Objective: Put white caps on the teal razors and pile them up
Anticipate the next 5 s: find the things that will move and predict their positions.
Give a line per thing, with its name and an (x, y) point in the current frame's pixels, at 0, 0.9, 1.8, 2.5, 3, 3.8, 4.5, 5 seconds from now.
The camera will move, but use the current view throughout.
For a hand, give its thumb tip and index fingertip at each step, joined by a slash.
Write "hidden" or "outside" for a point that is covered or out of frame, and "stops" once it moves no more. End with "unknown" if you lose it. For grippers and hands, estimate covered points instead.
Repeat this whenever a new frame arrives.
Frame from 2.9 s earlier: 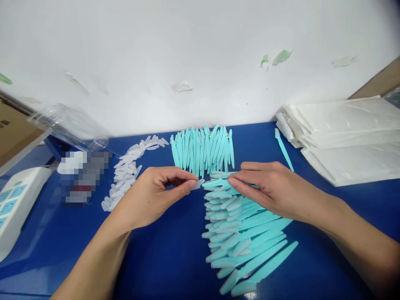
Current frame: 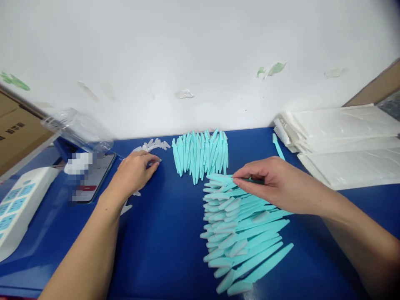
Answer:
teal razor: (235, 179) (232, 183) (237, 177) (215, 178) (228, 167) (230, 178) (240, 181) (237, 179)
translucent white cap: hidden (198, 187) (203, 182) (199, 191) (207, 178) (204, 181) (220, 187) (218, 182)
left hand: (158, 162)/(160, 162) (198, 180)/(193, 181) (197, 184)/(199, 181) (200, 166)/(199, 169) (203, 180)/(206, 182) (202, 180)/(201, 180) (212, 189)/(218, 188) (193, 172)/(193, 172)
right hand: (235, 182)/(235, 191) (230, 188)/(241, 203) (235, 182)/(238, 195) (204, 198)/(217, 208) (220, 178)/(244, 192) (227, 185)/(258, 193) (234, 187)/(235, 193) (236, 182)/(239, 188)

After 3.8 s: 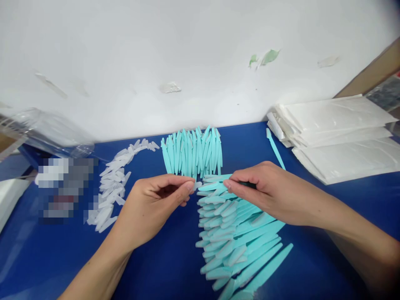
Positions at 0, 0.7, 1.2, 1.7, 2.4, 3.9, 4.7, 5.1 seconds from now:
teal razor: (226, 186) (237, 186) (234, 181) hidden hidden hidden hidden hidden
translucent white cap: (197, 185) (215, 191) (213, 184) hidden hidden hidden hidden hidden
teal razor: hidden hidden hidden hidden hidden (221, 151) (223, 172) (226, 181)
translucent white cap: hidden hidden hidden hidden hidden hidden (192, 170) (195, 179)
left hand: (195, 185)/(194, 185) (207, 193)/(213, 192) (185, 176)/(185, 175) (189, 185)/(184, 152) (190, 178)/(185, 155) (142, 154)/(146, 152) (192, 173)/(191, 169) (196, 178)/(195, 177)
right hand: (223, 189)/(257, 196) (231, 191)/(232, 196) (232, 184)/(236, 189) (219, 160)/(227, 164) (226, 172)/(229, 177) (213, 145)/(216, 143) (226, 179)/(226, 186) (226, 182)/(236, 196)

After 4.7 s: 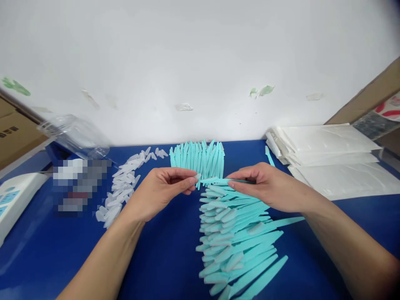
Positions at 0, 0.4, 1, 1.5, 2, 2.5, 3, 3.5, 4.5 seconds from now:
teal razor: (225, 181) (227, 189) (231, 191) (238, 198) hidden hidden hidden hidden hidden
translucent white cap: (198, 177) (200, 185) (213, 192) (219, 196) hidden hidden hidden hidden hidden
teal razor: hidden hidden hidden hidden hidden hidden (225, 161) (232, 155) (230, 165)
left hand: (198, 179)/(197, 176) (201, 184)/(199, 183) (210, 191)/(210, 191) (213, 197)/(215, 199) (198, 181)/(198, 183) (194, 178)/(194, 180) (192, 178)/(193, 180) (197, 183)/(200, 184) (208, 175)/(222, 175)
right hand: (227, 186)/(226, 194) (227, 190)/(235, 204) (226, 194)/(222, 200) (232, 203)/(229, 207) (237, 177)/(235, 182) (230, 182)/(231, 189) (223, 165)/(230, 169) (229, 153)/(230, 154) (234, 173)/(235, 177)

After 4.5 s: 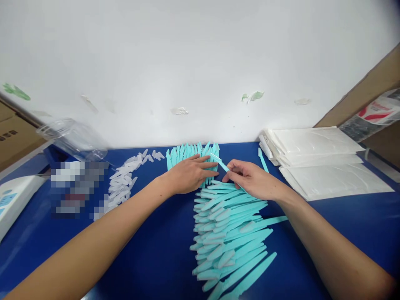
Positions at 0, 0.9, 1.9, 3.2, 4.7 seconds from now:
teal razor: (224, 167) (224, 163) (222, 180) (229, 192) hidden
translucent white cap: hidden hidden (127, 173) (212, 192) hidden
left hand: (204, 177)/(217, 176) (159, 161)/(163, 156) (132, 176)/(132, 175) (206, 196)/(208, 197) (129, 206)/(132, 202)
right hand: (227, 174)/(228, 179) (226, 168)/(231, 174) (223, 181)/(229, 190) (221, 191)/(221, 200) (224, 158)/(229, 163)

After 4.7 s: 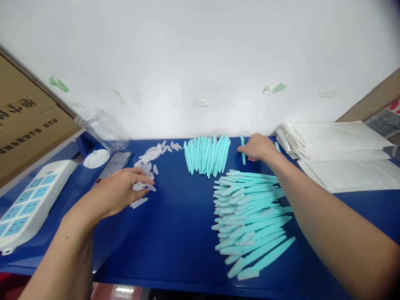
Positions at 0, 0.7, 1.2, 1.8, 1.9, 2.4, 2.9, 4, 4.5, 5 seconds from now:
teal razor: (243, 150) (245, 162) (240, 172) (245, 172) (245, 173) (249, 178) hidden hidden hidden hidden
translucent white cap: hidden (211, 158) (218, 168) (227, 173) (229, 174) hidden hidden hidden hidden hidden
teal razor: hidden hidden hidden hidden hidden hidden hidden (250, 152) (245, 169) (240, 173)
translucent white cap: hidden hidden hidden hidden hidden hidden hidden (144, 200) (214, 161) (216, 171)
left hand: (154, 188)/(155, 186) (213, 154)/(214, 154) (220, 170)/(218, 171) (225, 173)/(223, 173) (227, 173)/(225, 174) (215, 170)/(213, 171) (186, 147)/(185, 150) (150, 200)/(148, 199) (217, 160)/(211, 161) (216, 169)/(212, 171)
right hand: (239, 151)/(244, 155) (248, 164)/(247, 169) (243, 174)/(244, 179) (241, 173)/(242, 182) (240, 175)/(242, 184) (247, 181)/(250, 189) (221, 152)/(233, 160) (255, 160)/(259, 162) (246, 168)/(244, 178) (243, 177)/(245, 184)

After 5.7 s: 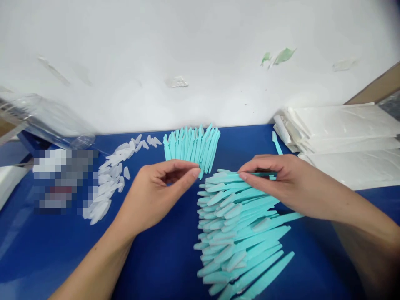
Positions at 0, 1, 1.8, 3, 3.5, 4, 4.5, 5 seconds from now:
teal razor: hidden (214, 153) (247, 159) (239, 179) (237, 180) (237, 181) (240, 185) (243, 185)
translucent white cap: hidden hidden (116, 180) (198, 170) (204, 179) (204, 177) (218, 186) (221, 187)
left hand: (199, 173)/(197, 170) (117, 181)/(117, 184) (126, 187)/(124, 177) (195, 174)/(197, 176) (200, 181)/(199, 180) (199, 183)/(200, 182) (211, 189)/(212, 188) (209, 191)/(209, 199)
right hand: (238, 180)/(238, 186) (208, 155)/(216, 159) (236, 162)/(246, 166) (243, 188)/(245, 195) (241, 186)/(251, 199) (243, 185)/(253, 200) (238, 187)/(240, 197) (242, 186)/(249, 191)

